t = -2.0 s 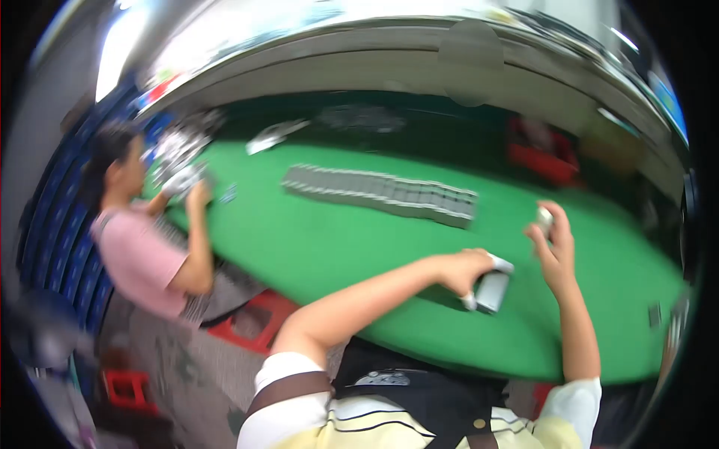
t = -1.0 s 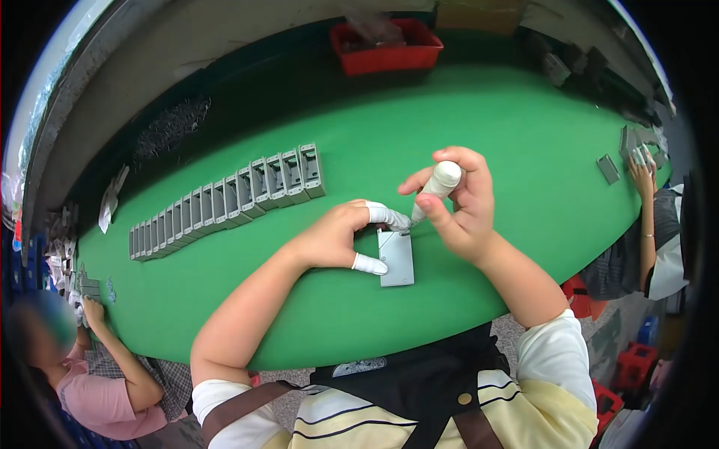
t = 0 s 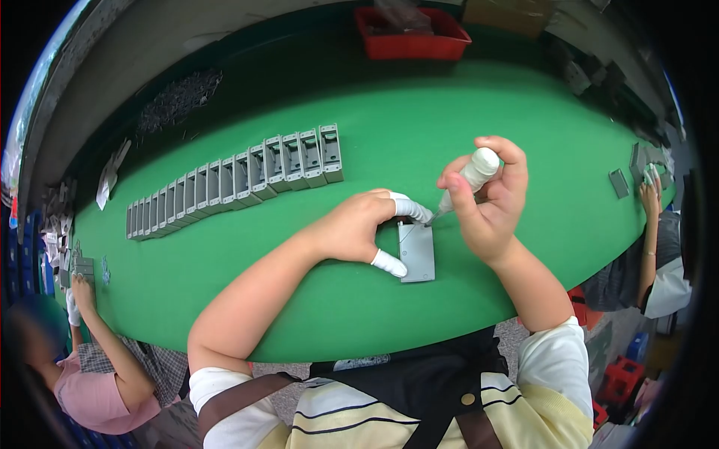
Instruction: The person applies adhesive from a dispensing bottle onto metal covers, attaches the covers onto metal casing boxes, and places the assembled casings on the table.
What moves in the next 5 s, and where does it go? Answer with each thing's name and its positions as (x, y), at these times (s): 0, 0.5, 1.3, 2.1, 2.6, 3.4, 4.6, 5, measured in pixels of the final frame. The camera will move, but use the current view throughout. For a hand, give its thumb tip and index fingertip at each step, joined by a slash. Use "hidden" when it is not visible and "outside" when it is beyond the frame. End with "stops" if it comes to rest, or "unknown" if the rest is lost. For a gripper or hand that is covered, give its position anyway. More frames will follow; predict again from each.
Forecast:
white needle-tipped dispensing bottle: (469, 180) (465, 193) (452, 190) (461, 186) (488, 208) (424, 243) (483, 185) (478, 193)
gray metal casing box: (417, 250) (416, 251) (418, 250) (418, 250) (424, 251) (419, 269) (411, 205) (412, 205)
left hand: (399, 277)/(425, 218) (399, 275)/(426, 216) (401, 272)/(423, 218) (401, 273)/(424, 219) (406, 271)/(427, 218) (404, 269)/(419, 223) (395, 226)/(408, 174) (397, 225)/(408, 174)
right hand: (444, 178)/(474, 140) (435, 200)/(465, 160) (421, 211)/(449, 162) (428, 207)/(440, 164) (450, 218)/(477, 176) (397, 275)/(392, 227) (464, 208)/(470, 150) (458, 215)/(464, 159)

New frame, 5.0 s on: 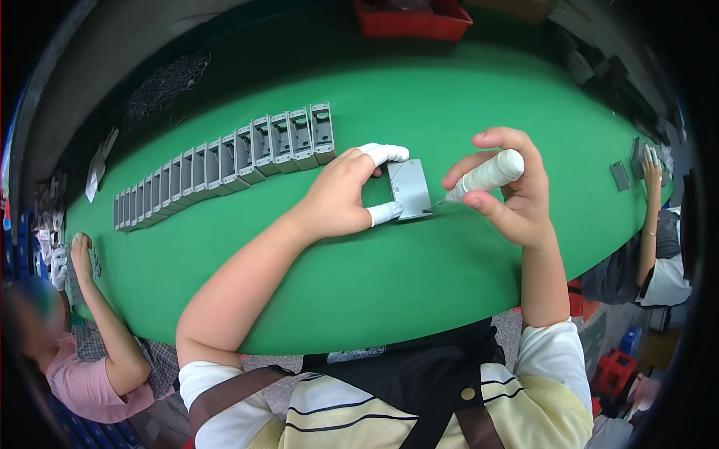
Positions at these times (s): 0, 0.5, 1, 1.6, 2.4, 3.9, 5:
white needle-tipped dispensing bottle: (484, 177) (463, 185) (461, 184) (509, 146) (475, 151) (460, 167) (484, 142)
gray metal casing box: (410, 189) (408, 189) (409, 188) (418, 195) (345, 149) hidden (341, 118)
left hand: (393, 210)/(406, 156) (396, 208)/(403, 158) (397, 210)/(404, 157) (412, 245)/(440, 181) (365, 176)/(347, 127) unknown
right hand: (461, 201)/(469, 140) (433, 212)/(434, 143) (426, 210)/(437, 158) (519, 116)/(510, 103) (483, 127)/(481, 112) (458, 143)/(455, 125) (490, 141)/(494, 93)

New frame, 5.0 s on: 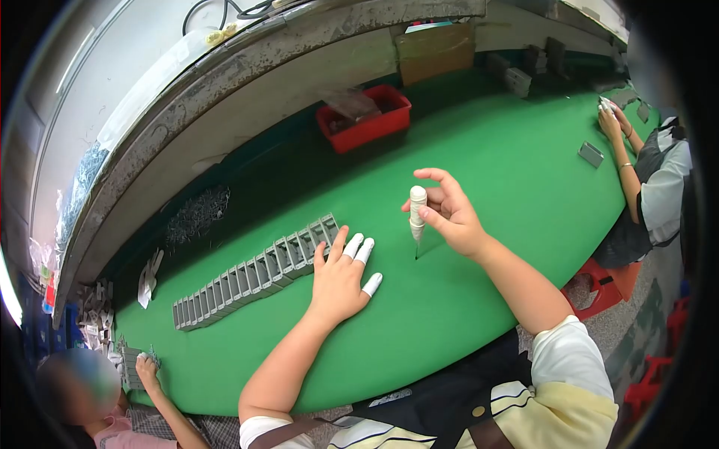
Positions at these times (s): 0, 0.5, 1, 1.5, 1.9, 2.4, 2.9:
white needle-tipped dispensing bottle: (418, 213) (416, 212) (406, 229) (401, 239) (406, 245) (398, 242) (397, 230)
right hand: (420, 211)/(415, 174) (414, 225)/(414, 178) (408, 252)/(399, 218) (408, 261)/(394, 228) (407, 268)/(396, 226) (406, 268)/(399, 231) (404, 254)/(396, 225)

